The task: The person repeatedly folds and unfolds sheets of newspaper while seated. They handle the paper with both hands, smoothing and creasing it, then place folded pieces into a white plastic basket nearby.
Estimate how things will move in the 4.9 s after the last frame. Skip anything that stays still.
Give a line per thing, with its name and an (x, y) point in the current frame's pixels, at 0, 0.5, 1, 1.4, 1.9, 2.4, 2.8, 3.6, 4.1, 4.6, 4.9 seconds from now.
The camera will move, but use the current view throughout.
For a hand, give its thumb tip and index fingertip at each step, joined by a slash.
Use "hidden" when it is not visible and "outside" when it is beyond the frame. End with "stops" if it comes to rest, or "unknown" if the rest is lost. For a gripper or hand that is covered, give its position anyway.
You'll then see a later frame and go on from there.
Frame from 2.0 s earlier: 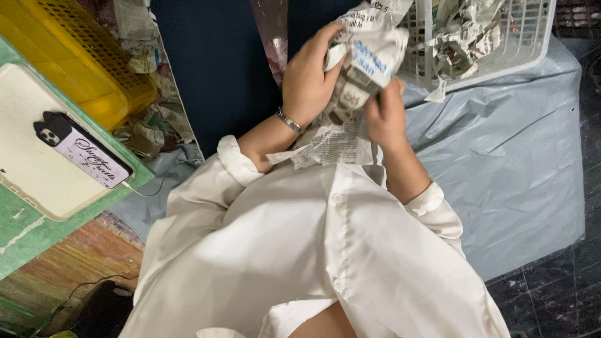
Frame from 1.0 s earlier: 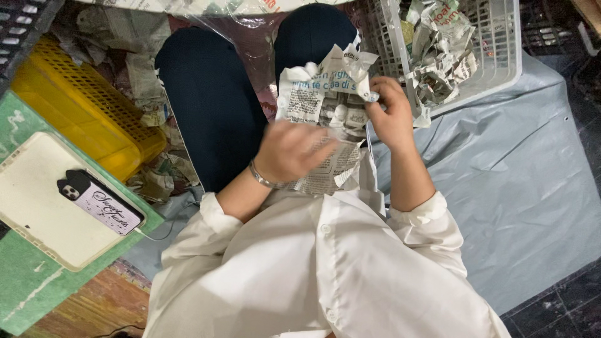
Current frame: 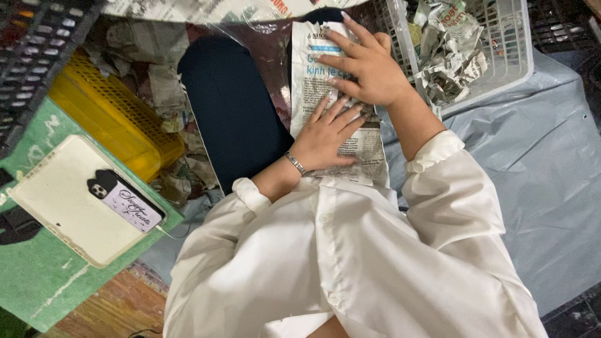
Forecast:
newspaper sheet with blue headline: (336, 105) (341, 92) (369, 73) (329, 115) (334, 119) (339, 110) (333, 101) (333, 85) stops
left hand: (356, 161)/(362, 116) (355, 159)/(362, 115) (352, 159)/(361, 137) (304, 104)/(315, 70) (300, 147)/(313, 142) (310, 153)/(308, 131) (303, 115)/(294, 93) (346, 131)/(338, 79) (343, 132)/(344, 85) (343, 116)/(344, 82) (345, 116)/(343, 80)
right hand: (331, 82)/(322, 57) (374, 92)/(373, 77) (396, 65)/(399, 52) (348, 163)/(343, 156) (360, 153)/(352, 149) (360, 122)/(365, 110) (362, 104)/(376, 82) (349, 119)/(358, 102) (343, 116)/(354, 81) (368, 138)/(376, 118) (346, 134)/(350, 121)

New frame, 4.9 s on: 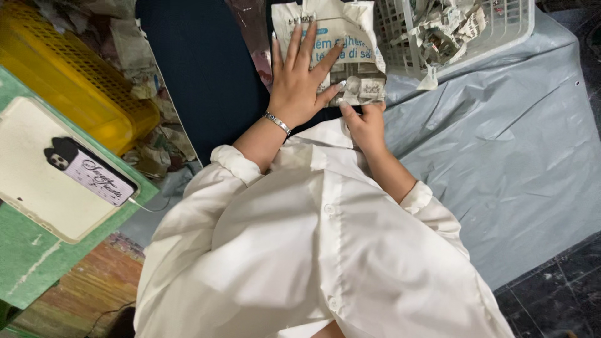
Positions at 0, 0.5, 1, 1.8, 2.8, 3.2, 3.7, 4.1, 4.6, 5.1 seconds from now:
newspaper sheet with blue headline: (331, 54) (360, 73) (314, 88) (316, 57) (385, 50) (332, 59) (332, 58) (283, 41) outside outside
left hand: (342, 86)/(340, 45) (316, 97)/(313, 46) (281, 108)/(301, 91) (333, 88)/(326, 49) (331, 98)/(308, 48) (322, 103)/(316, 87) (312, 65)/(287, 37) (284, 54)/(282, 51) (216, 0)/(229, 4) outside
right hand: (343, 106)/(347, 93) (390, 95)/(394, 84) (354, 119)/(331, 99) (346, 48)/(373, 26) (386, 82)/(391, 77) (352, 90)/(351, 80) (345, 71)/(358, 62) (315, 64)/(322, 37) outside outside

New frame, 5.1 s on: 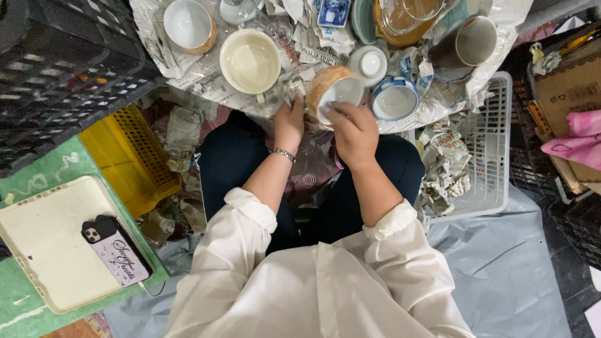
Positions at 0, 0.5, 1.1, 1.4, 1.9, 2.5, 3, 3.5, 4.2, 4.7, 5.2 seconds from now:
small orange cup with white inside: (335, 94) (328, 76) (329, 82) stops
crumpled newspaper wrapping sheet: hidden hidden hidden outside outside outside outside (371, 17) outside outside outside
left hand: (299, 93)/(306, 102) (308, 115)/(296, 121) (333, 56)/(324, 71) (337, 7)/(336, 21) outside outside (331, 1)/outside (316, 2)/(339, 22) (287, 16)/(308, 8) (258, 12)/(273, 6) (246, 5)/outside
right hand: (332, 121)/(329, 111) (324, 104)/(323, 94) (354, 99)/(365, 80) (367, 14)/outside outside (356, 29)/(348, 23) (371, 21)/outside (400, 21)/(396, 15) (352, 25)/outside outside outside

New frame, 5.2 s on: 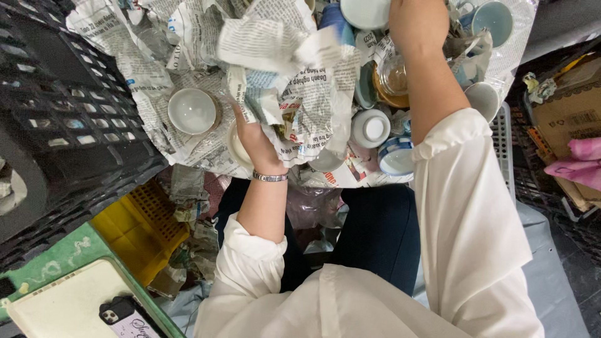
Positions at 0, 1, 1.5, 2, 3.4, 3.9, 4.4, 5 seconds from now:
crumpled newspaper wrapping sheet: (289, 84) (382, 298) outside (371, 321) (374, 334) (367, 335) stops
left hand: (239, 103)/(250, 82) (337, 298)/(361, 271) (330, 281)/(332, 255) (332, 285)/(323, 255) (337, 301)/(335, 251) (351, 282)/(338, 251) (321, 286)/(314, 255) (355, 293)/(325, 263)
right hand: outside/(409, 3) (408, 307)/(413, 294) outside (401, 322)/(399, 303) (400, 336)/(408, 324) outside/(399, 333) (396, 313)/(396, 298) (385, 296)/(392, 274)

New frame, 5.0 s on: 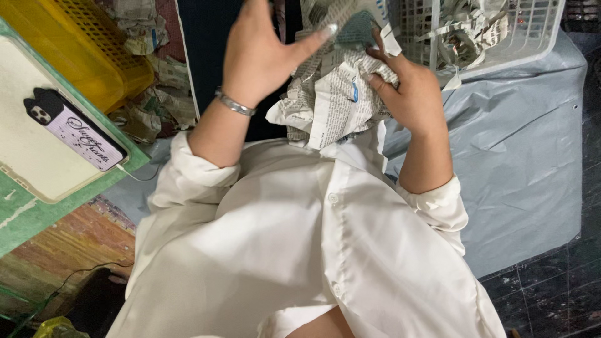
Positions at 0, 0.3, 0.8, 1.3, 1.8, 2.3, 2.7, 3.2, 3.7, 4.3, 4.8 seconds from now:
crumpled newspaper wrapping sheet: (331, 83) (333, 78) (325, 74) (341, 79) (404, 78) (352, 71) (346, 66) (338, 71) (344, 71) (346, 61) (352, 49)
torn newspaper scrap with blue letters: hidden hidden (179, 19) (209, 80) (310, 16) (286, 59) (268, 93) (234, 160) (346, 129) (400, 118) (400, 118)
left hand: (321, 36)/outside (332, 77)/outside (145, 27)/(150, 12) (284, 91)/(304, 68) (335, 45)/(340, 46) (345, 70)/(350, 52) (317, 102)/(310, 107) (314, 96)/(323, 86) (333, 68)/(380, 45) (360, 103)/(374, 54) (369, 75)/(385, 35)
right hand: (367, 79)/(378, 44) (357, 81)/(377, 23) (358, 76)/(372, 50) (382, 65)/(391, 46) (479, 55)/(458, 47) (400, 19)/(388, 17) (391, 14)/(397, 2) (378, 25)/(386, 19) (399, 50)/(411, 32) (461, 49)/(463, 44) (418, 82)/(421, 77)

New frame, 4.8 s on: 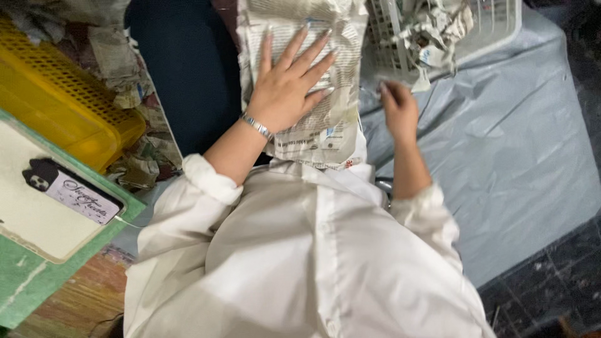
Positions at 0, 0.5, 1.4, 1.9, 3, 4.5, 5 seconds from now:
crumpled newspaper wrapping sheet: (305, 75) (307, 60) (290, 64) (273, 80) (282, 88) (282, 87) (286, 97)
torn newspaper strip with blue patch: hidden (281, 145) (348, 77) (297, 75) (325, 92) (317, 76) (316, 80)
left hand: (326, 96)/(332, 58) (316, 66)/(332, 34) (317, 77)/(320, 33) (279, 95)/(268, 62) (280, 154)/(279, 147) (229, 84)/(255, 74) (247, 94)/(273, 84)
right hand: (382, 91)/(384, 85) (298, 153)/(292, 139) (385, 39)/(360, 32) (309, 66)/(330, 29) (337, 43)/(358, 14) (337, 86)/(314, 81) (337, 93)/(316, 90)

